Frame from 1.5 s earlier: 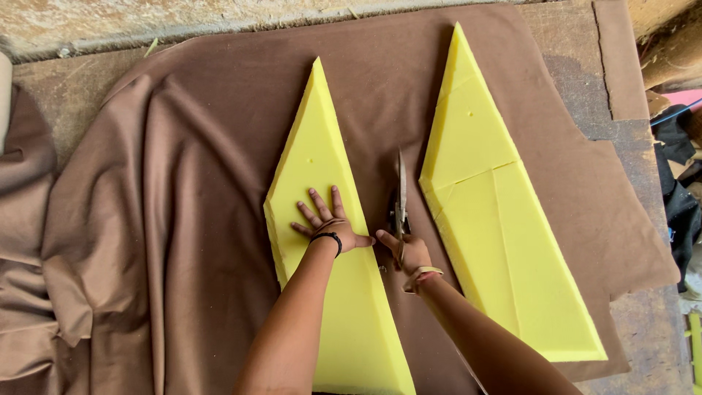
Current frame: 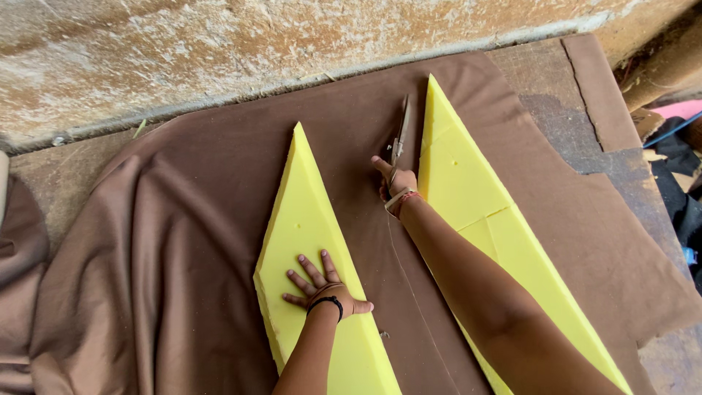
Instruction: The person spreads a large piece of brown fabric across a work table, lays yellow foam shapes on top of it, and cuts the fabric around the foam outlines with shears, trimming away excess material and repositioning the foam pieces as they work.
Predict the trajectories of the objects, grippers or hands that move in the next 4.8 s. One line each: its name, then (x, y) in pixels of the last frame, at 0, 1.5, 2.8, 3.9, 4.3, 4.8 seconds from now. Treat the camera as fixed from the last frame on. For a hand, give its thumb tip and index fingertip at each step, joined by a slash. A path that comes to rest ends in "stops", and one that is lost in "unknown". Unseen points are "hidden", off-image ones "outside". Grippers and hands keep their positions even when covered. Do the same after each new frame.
metal shears: (398, 143) (407, 90) outside (575, 299) (572, 295) (552, 252)
brown fabric offcut strip: hidden hidden (617, 275) (639, 252) (639, 238) (655, 226)
left hand: (373, 310)/(321, 251) (370, 308)/(315, 250) (440, 324)/(424, 298) (650, 301)/(649, 293) (659, 294)/(659, 291) (685, 297)/(688, 297)
right hand: (374, 157)/(386, 178) (385, 107)/(396, 130) outside (608, 369)/(615, 372) (589, 333)/(599, 342) (557, 297)/(574, 309)

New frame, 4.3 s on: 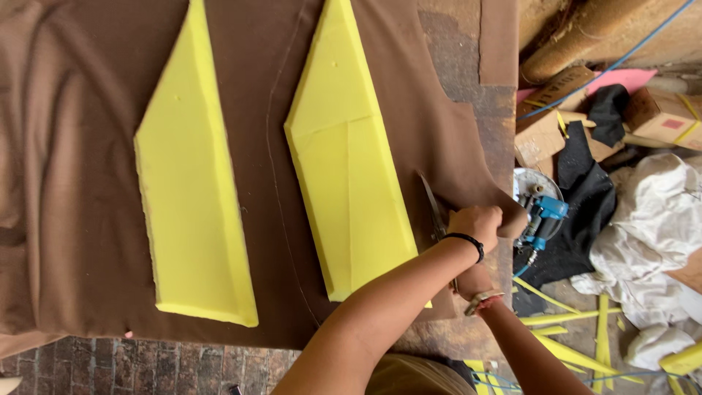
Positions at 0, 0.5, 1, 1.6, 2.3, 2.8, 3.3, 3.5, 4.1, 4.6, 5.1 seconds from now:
metal shears: (437, 223) (425, 179) (415, 135) (408, 97) (392, 53) (382, 20) (381, 4) outside outside outside (475, 104)
brown fabric offcut strip: (466, 165) (459, 152) (458, 129) (457, 109) (433, 81) stops
left hand: (489, 226)/(493, 224) (502, 228)/(504, 229) (538, 213)/(541, 215) (520, 151)/(532, 131) (352, 91)/(329, 64) stops
right hand: (435, 254)/(446, 263) (415, 218)/(429, 232) (402, 164)/(415, 182) (401, 122)/(417, 141) (380, 81)/(401, 105) (372, 54)/(394, 72) (370, 35)/(401, 54) (369, 23)/(399, 33) (373, 15)/(403, 8) (369, 11)/(397, 9) (468, 141)/(486, 139)

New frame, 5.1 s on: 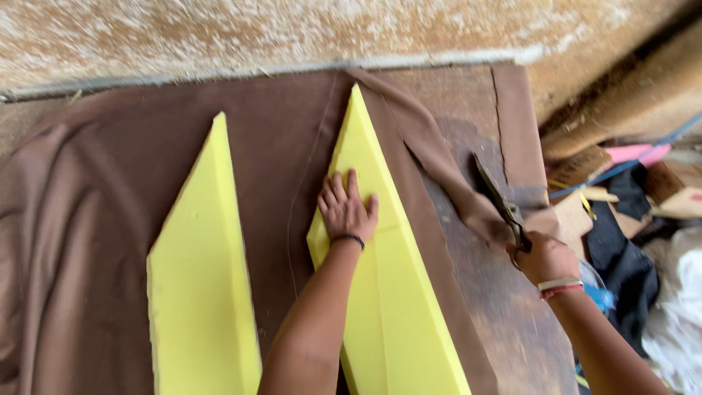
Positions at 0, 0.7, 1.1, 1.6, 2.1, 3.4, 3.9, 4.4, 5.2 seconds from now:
metal shears: (506, 208) (504, 228) stops
long pointed yellow foam panel with seams: (384, 269) (378, 285) (458, 371) outside outside hidden hidden hidden hidden
cut brown fabric panel: (437, 258) (437, 258) (345, 282) (399, 210) (417, 262) outside outside outside outside
left hand: (374, 196)/(349, 169) (361, 387)/(338, 360) outside (354, 265)/(345, 253) outside outside outside outside outside
right hand: (501, 244)/(519, 239) (438, 358)/(448, 342) outside outside outside outside outside outside outside

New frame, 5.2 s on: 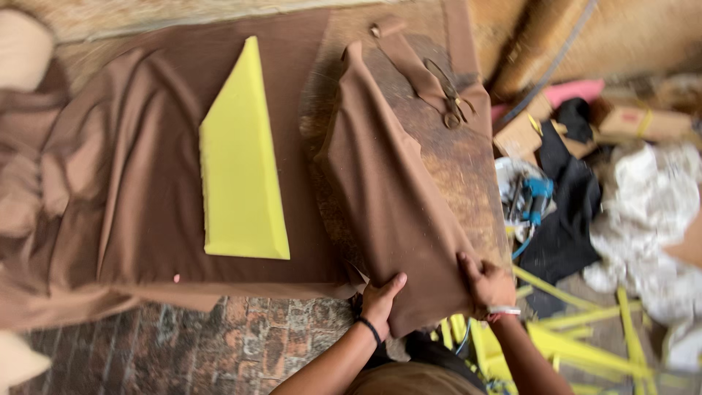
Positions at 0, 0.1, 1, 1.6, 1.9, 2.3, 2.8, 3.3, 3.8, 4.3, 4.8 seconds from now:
cut brown fabric panel: (397, 208) (380, 184) (170, 383) outside outside outside outside stops
left hand: (403, 278)/(397, 270) (399, 278)/(392, 269) outside outside outside outside outside outside (212, 318)/(219, 315) (224, 274)/(231, 275) (161, 297)/(166, 299)
right hand: (461, 257)/(474, 269) (451, 247)/(468, 256) outside/(161, 385) outside outside outside outside (225, 303)/(233, 298) (368, 288)/(400, 278) (308, 249)/(314, 241) (220, 264)/(228, 256)

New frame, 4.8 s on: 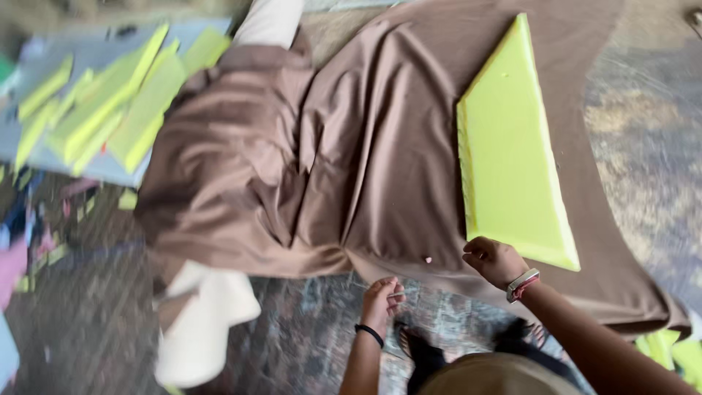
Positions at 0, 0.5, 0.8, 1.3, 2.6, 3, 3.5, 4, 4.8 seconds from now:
metal shears: outside outside outside outside (269, 257) (184, 248) (128, 241) (80, 263) (112, 214)
left hand: (391, 278)/(393, 281) (456, 248)/(460, 248) (528, 217)/(527, 220) (548, 194)/(545, 174) (254, 360)/(253, 354) (117, 367)/(118, 361) unknown
right hand: (466, 257)/(468, 250) (637, 244)/(639, 242) outside outside (300, 274)/(316, 275) (218, 266)/(231, 269) (171, 263)/(182, 265) (133, 284)/(143, 292) (153, 242)/(160, 252)

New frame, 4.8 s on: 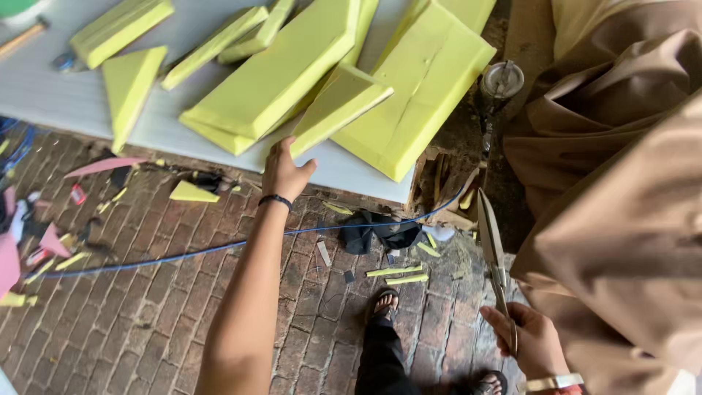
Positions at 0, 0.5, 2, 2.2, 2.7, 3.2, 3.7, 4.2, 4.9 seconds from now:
metal shears: (497, 274) (506, 272) outside outside outside outside outside outside outside
small triangular yellow foam piece: (338, 104) (345, 110) outside outside outside outside outside outside outside
left hand: (316, 159)/(291, 132) (334, 177)/(323, 161) outside outside outside outside outside outside outside
right hand: (481, 306)/(489, 322) (491, 312)/(490, 326) outside outside outside outside outside outside outside

